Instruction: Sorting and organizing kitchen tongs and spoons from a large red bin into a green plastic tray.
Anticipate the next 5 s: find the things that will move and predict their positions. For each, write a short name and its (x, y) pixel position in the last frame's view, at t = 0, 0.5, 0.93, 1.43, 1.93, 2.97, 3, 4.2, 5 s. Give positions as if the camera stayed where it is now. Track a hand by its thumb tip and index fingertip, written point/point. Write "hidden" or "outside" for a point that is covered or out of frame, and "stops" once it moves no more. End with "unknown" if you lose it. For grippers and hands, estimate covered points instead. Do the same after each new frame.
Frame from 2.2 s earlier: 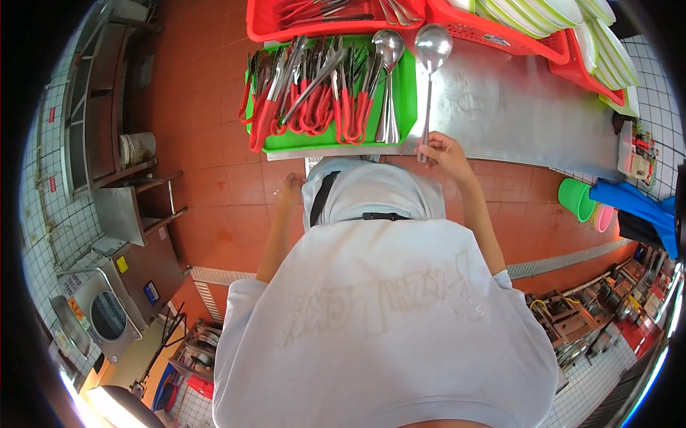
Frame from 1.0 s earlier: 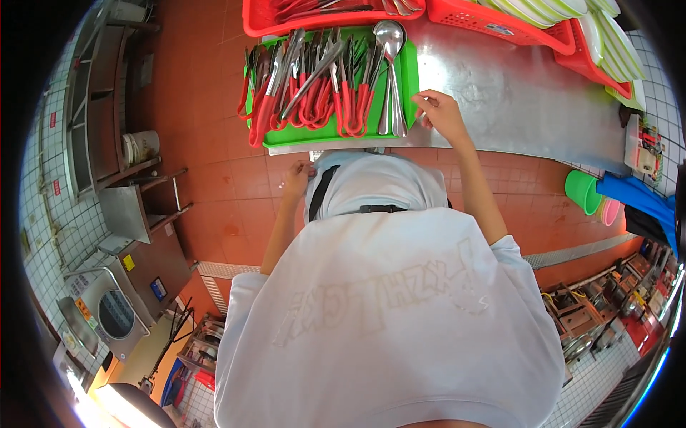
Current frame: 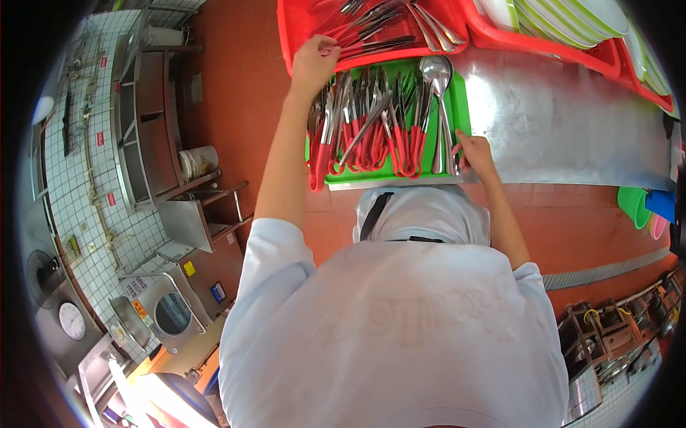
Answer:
red-handled steel tongs: (359, 29) (358, 34) (356, 34) (323, 57) (414, 144) (407, 134) stops
left hand: (340, 49)/(334, 42) (341, 54)/(321, 44) (330, 42)/(314, 41) (295, 66)/(295, 80) (396, 170)/(390, 168) (365, 151)/(354, 141) (361, 148)/(350, 138) (337, 117)/(330, 108) (343, 55)/(336, 44)
right hand: (458, 131)/(455, 153) (458, 133)/(454, 154) (457, 132)/(453, 153) (456, 130)/(451, 145) (421, 166)/(417, 167) (412, 136)/(423, 142) (411, 133)/(422, 140) (462, 142)/(463, 157) (466, 156)/(465, 173)

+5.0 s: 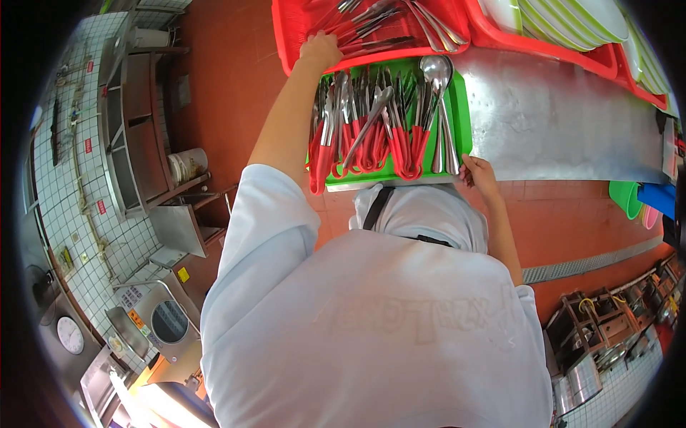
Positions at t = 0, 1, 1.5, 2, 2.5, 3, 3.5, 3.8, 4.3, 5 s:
red-handled steel tongs: (370, 46) (347, 42) (332, 117) (364, 135) (370, 116) (372, 122) (376, 127) stops
left hand: (338, 52)/(331, 41) (321, 44)/(308, 44) (299, 164)/(297, 165) (350, 174)/(339, 181) (363, 147)/(349, 154) (352, 145)/(341, 145) (319, 77)/(309, 70) (326, 50)/(316, 38) (342, 39)/(317, 19) (351, 37)/(326, 31)

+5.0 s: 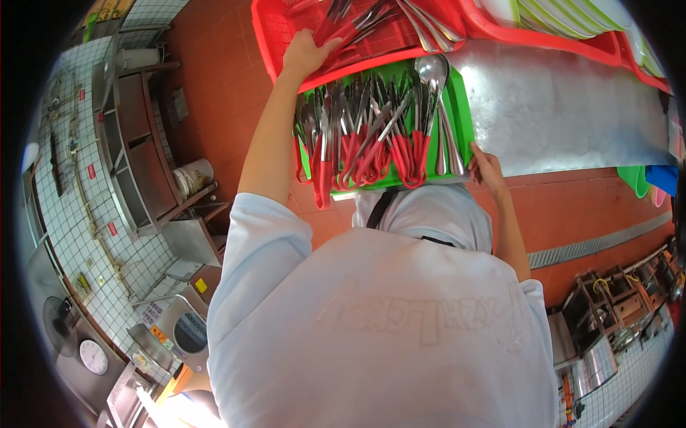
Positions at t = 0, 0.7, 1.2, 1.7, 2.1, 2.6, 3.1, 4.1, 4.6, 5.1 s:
red-handled steel tongs: (341, 25) (307, 66) (360, 153) (363, 149) (373, 140) (378, 144) (370, 157) stops
red-handled steel tongs: hidden hidden hidden (327, 39) (327, 39) (327, 39) (327, 32) (327, 22) (338, 27) (312, 41)
left hand: (340, 42)/(313, 37) (295, 109)/(305, 122) (369, 187)/(345, 180) (359, 183)/(330, 178) (367, 182)/(339, 178) (371, 190)/(343, 181) (314, 193)/(304, 190) (322, 53)/(305, 33) (333, 55)/(310, 42) (307, 52)/(285, 54)
right hand: (474, 142)/(472, 167) (474, 141)/(472, 156) (395, 178)/(391, 169) (406, 166)/(405, 166) (430, 154)/(428, 155) (454, 155)/(450, 157) (459, 144)/(454, 148) (458, 134)/(454, 155) (456, 136)/(454, 156) (454, 133)/(451, 151)

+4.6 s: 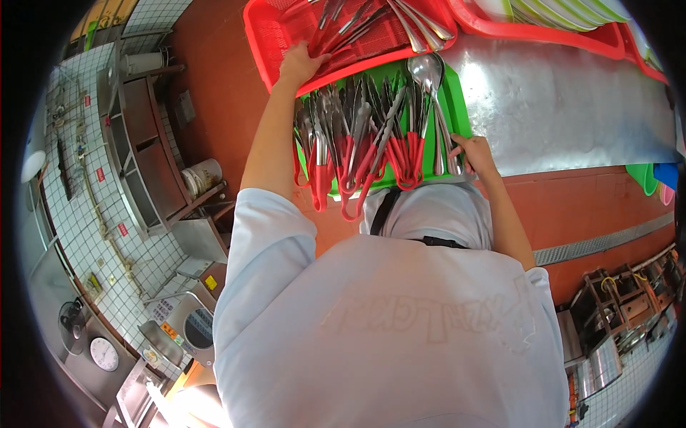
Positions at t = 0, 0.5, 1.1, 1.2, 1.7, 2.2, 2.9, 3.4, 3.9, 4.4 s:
red-handled steel tongs: (332, 28) (304, 46) (357, 151) (390, 158) (423, 164) (403, 155) (400, 135) (399, 139) (398, 146) (398, 146)
left hand: (330, 56)/(307, 44) (299, 58)/(280, 59) (339, 189)/(359, 180) (375, 194)/(391, 183) (432, 205)/(413, 181) (407, 199)/(379, 187) (395, 167)/(383, 170) (402, 168)/(387, 165) (336, 129)/(325, 123) (326, 54)/(313, 42)
right hand: (454, 134)/(453, 155) (452, 131)/(450, 150) (444, 149)/(440, 156) (433, 168)/(430, 166) (414, 175)/(418, 169) (398, 161)/(406, 158) (409, 144)/(419, 122) (418, 150)/(418, 135) (468, 144)/(468, 146) (466, 153)/(467, 157)

